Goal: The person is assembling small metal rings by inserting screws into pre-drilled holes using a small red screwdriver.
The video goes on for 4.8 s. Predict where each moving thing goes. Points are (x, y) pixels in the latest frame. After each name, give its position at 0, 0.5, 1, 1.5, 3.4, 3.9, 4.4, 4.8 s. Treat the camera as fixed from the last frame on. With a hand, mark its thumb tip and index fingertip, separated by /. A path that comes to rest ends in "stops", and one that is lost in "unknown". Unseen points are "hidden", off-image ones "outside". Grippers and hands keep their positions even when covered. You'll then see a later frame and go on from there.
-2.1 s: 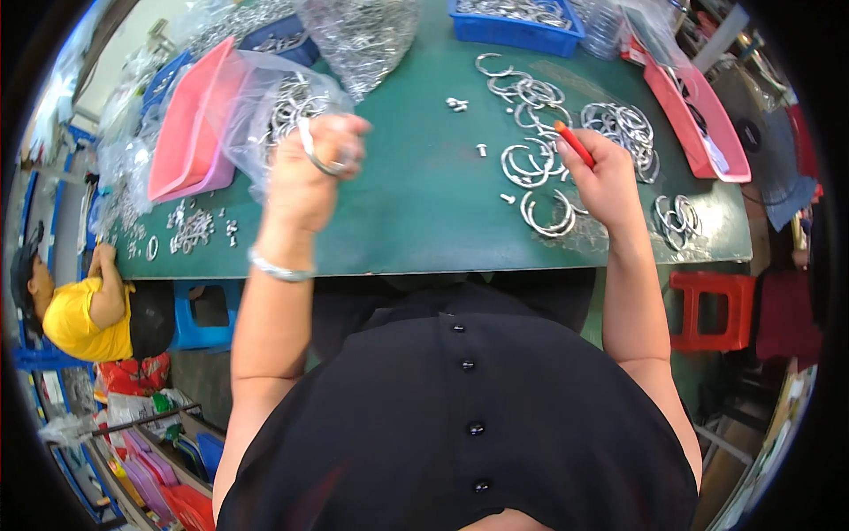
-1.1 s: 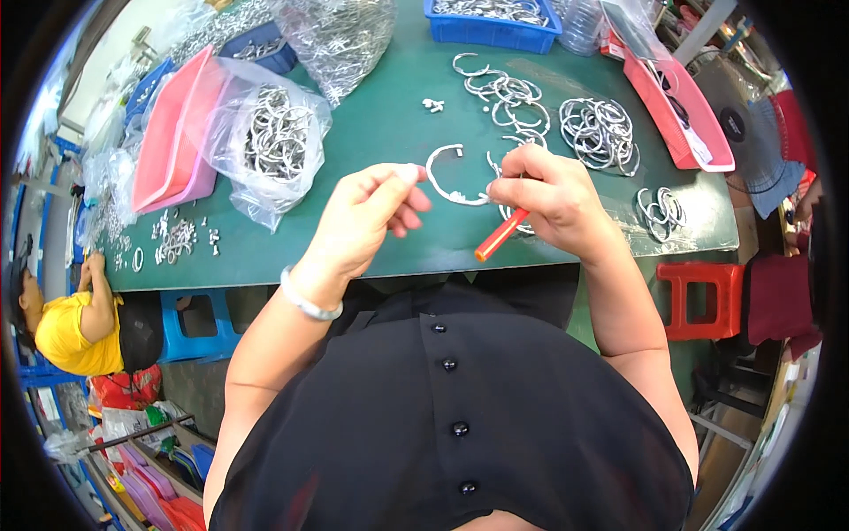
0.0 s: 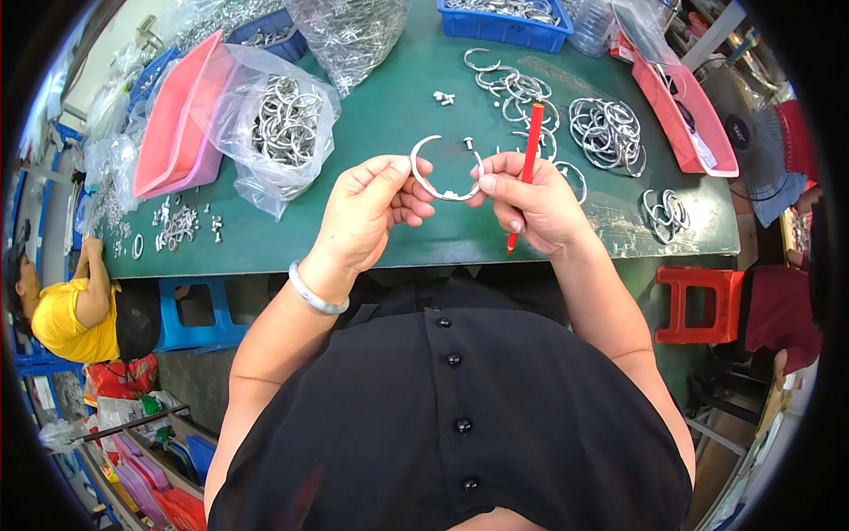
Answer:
red pencil-like tool: hidden (527, 170) (533, 159) (527, 159) (603, 161) (553, 168) (551, 165) (541, 163)
open silver ring: hidden hidden hidden hidden (554, 153) (484, 139) (462, 154) (464, 156)
left hand: (403, 159)/(427, 169) (412, 170)/(432, 172) (410, 171)/(430, 164) (416, 175)/(440, 173) (389, 180)/(390, 169) (447, 160)/(467, 170) (428, 163)/(433, 171) (432, 165)/(440, 173)

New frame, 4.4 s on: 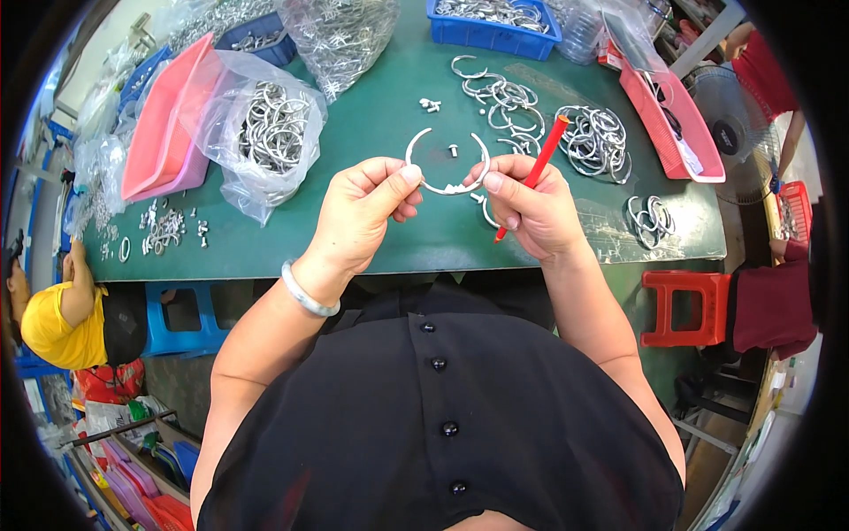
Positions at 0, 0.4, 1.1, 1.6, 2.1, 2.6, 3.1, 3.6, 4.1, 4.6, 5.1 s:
red pencil-like tool: (536, 173) (525, 171) (524, 176) (527, 180) (516, 204) (521, 151) (520, 156) (489, 179) (531, 176) (517, 214) (491, 233)
open silver ring: (447, 162) (449, 164) (452, 169) (463, 186) (434, 180) (445, 166) (445, 160) (398, 179) (372, 176) (242, 118) hidden
left hand: (413, 170)/(418, 179) (417, 173)/(425, 180) (420, 186)/(424, 185) (425, 198)/(424, 188) (418, 190)/(425, 187) (420, 187)/(432, 195) (413, 172)/(428, 187) (416, 173)/(423, 192) (401, 171)/(409, 192) (238, 115)/(251, 121) (242, 117)/(235, 120)
right hand: (494, 174)/(479, 172) (481, 185)/(478, 179) (481, 186)/(478, 183) (482, 192)/(474, 179) (475, 199)/(475, 191) (472, 172)/(472, 178) (477, 161)/(472, 168) (454, 189)/(451, 186) (495, 180)/(498, 186) (523, 221)/(525, 209) (519, 229)/(519, 226)

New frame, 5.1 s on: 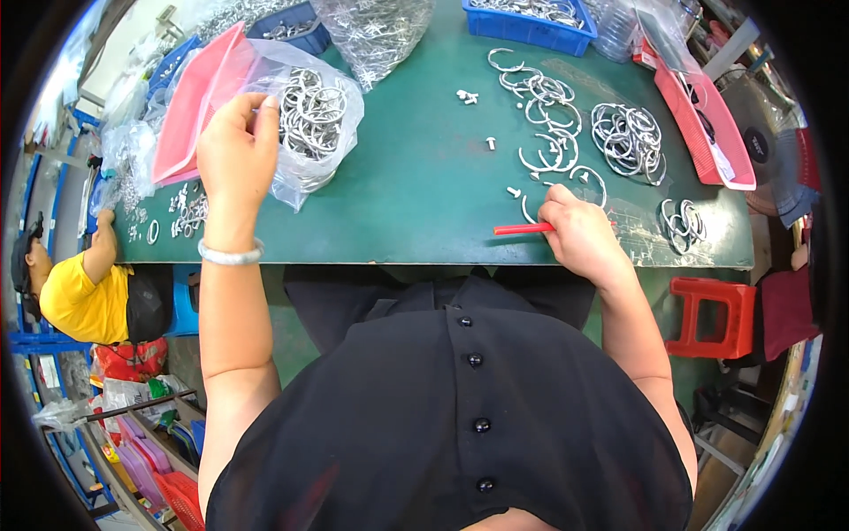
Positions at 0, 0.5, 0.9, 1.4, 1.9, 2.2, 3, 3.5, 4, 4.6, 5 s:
red pencil-like tool: (524, 228) (474, 240) (553, 162) (546, 164) (546, 165) (542, 159) (549, 165) (544, 165) (541, 156) (543, 165) (552, 167)
open silver ring: (543, 206) (484, 195) (473, 180) (467, 179) (470, 176) (476, 178) (477, 148) (478, 149) stops
left hand: (274, 105)/(267, 108) (471, 200)/(481, 203) (435, 175)/(449, 191) (430, 166)/(441, 186) (436, 163)/(447, 180) (446, 174)/(449, 175) (455, 159)/(472, 176) (457, 163)/(470, 176) (462, 171)/(458, 190) (453, 166)/(472, 179) (437, 161)/(474, 178)
right hand: (552, 225)/(552, 222) (506, 217)/(504, 210) (521, 167)/(510, 163) (512, 171)/(501, 177) (509, 182)/(501, 180) (506, 189)/(503, 184) (508, 170)/(507, 175) (503, 180)/(505, 180) (503, 183)/(506, 186) (508, 179)/(509, 184) (516, 177)/(511, 178)

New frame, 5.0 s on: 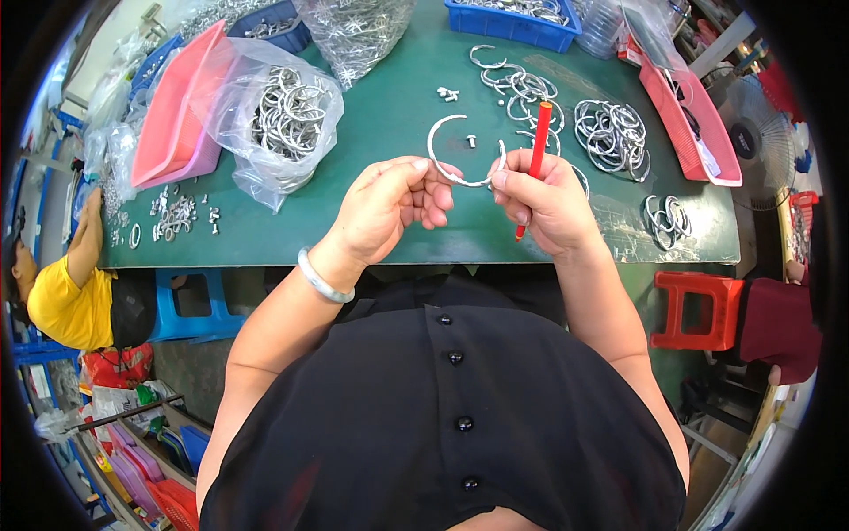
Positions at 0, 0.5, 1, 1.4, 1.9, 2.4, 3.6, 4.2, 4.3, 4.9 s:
red pencil-like tool: (536, 165) (487, 200) (476, 242) (502, 235) (520, 248) (535, 233) (553, 162) (576, 149) (637, 150) (668, 187)
open silver ring: (464, 151) (443, 155) (421, 170) (444, 170) (459, 179) (482, 189) (473, 170) (499, 160) (575, 181) (660, 217)
left hand: (418, 159)/(455, 177) (425, 155)/(444, 162) (423, 155)/(440, 169) (428, 160)/(450, 167) (425, 173)/(444, 153) (448, 193)/(459, 166) (447, 185)/(469, 193) (453, 183)/(474, 188) (451, 189)/(470, 191) (435, 205)/(451, 205)
right hand: (498, 175)/(494, 176) (463, 199)/(468, 186) (458, 227)/(451, 206) (466, 213)/(472, 202) (492, 207)/(496, 189) (501, 202)/(505, 182) (495, 174)/(489, 174) (538, 164)/(532, 165) (598, 159)/(593, 159) (660, 193)/(666, 197)

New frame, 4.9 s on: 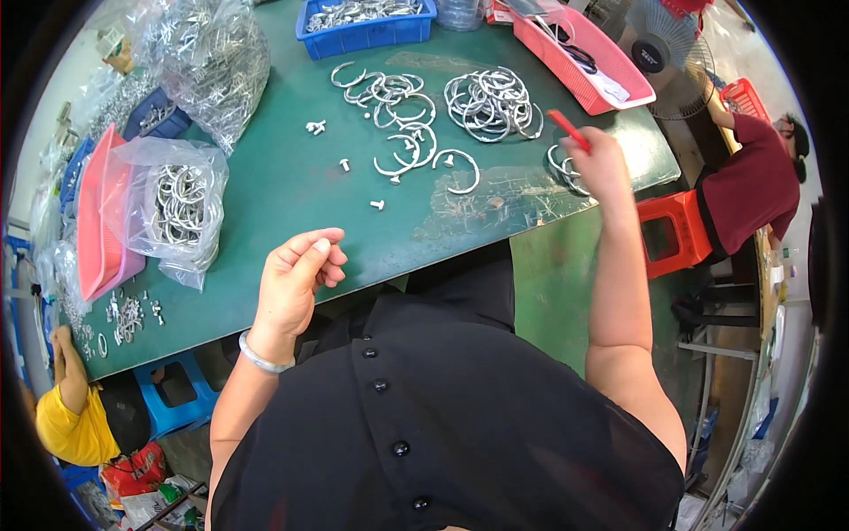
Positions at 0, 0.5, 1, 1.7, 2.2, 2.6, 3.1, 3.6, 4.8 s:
red pencil-like tool: (570, 131) (438, 141) (430, 103) (389, 170) (392, 174) (377, 171) (332, 179) (385, 175) (386, 176)
open silver ring: (455, 171) (456, 170) (368, 160) (260, 233) (259, 233) (252, 232) (233, 235) (220, 233) (250, 221)
left hand: (321, 241)/(338, 236) (327, 260)/(342, 251) (364, 226)/(374, 213) (272, 216)/(295, 224) (263, 217)/(293, 213) (274, 211)/(300, 204) (283, 204)/(306, 201) (252, 216)/(264, 196) (270, 197)/(290, 192)
right hand: (563, 141)/(573, 142) (468, 150)/(465, 145) (404, 142)/(406, 131) (346, 178)/(341, 191) (349, 183)/(346, 194) (330, 199)/(331, 208) (293, 222)/(293, 227) (338, 206)/(339, 202) (345, 195)/(345, 202)

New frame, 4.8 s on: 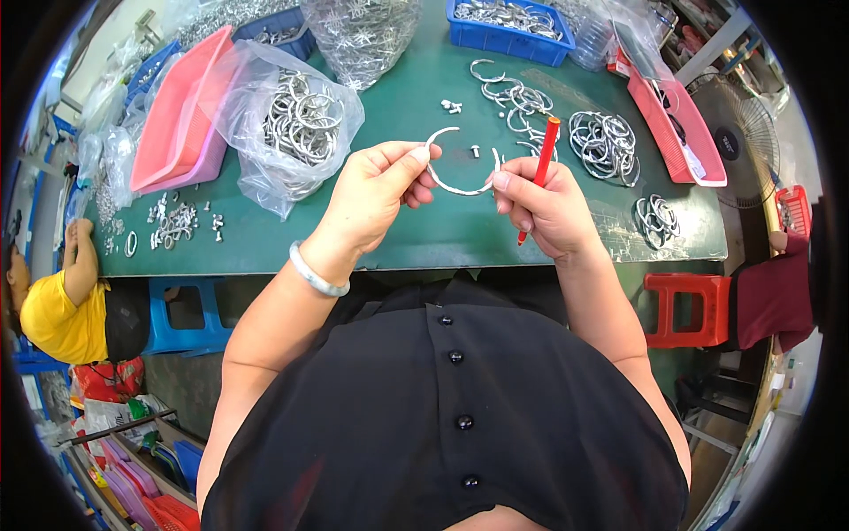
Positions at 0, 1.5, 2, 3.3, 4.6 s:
red pencil-like tool: (540, 175) (534, 122) (519, 102) (537, 78) (526, 148)
left hand: (424, 151)/(440, 155) (258, 92)/(245, 83) (305, 120)/(301, 107) (370, 209)/(372, 193) (409, 175)/(428, 178)
right hand: (499, 177)/(493, 184) (536, 138)/(542, 136) (517, 125)/(523, 125) (559, 102)/(558, 100) (484, 151)/(470, 158)

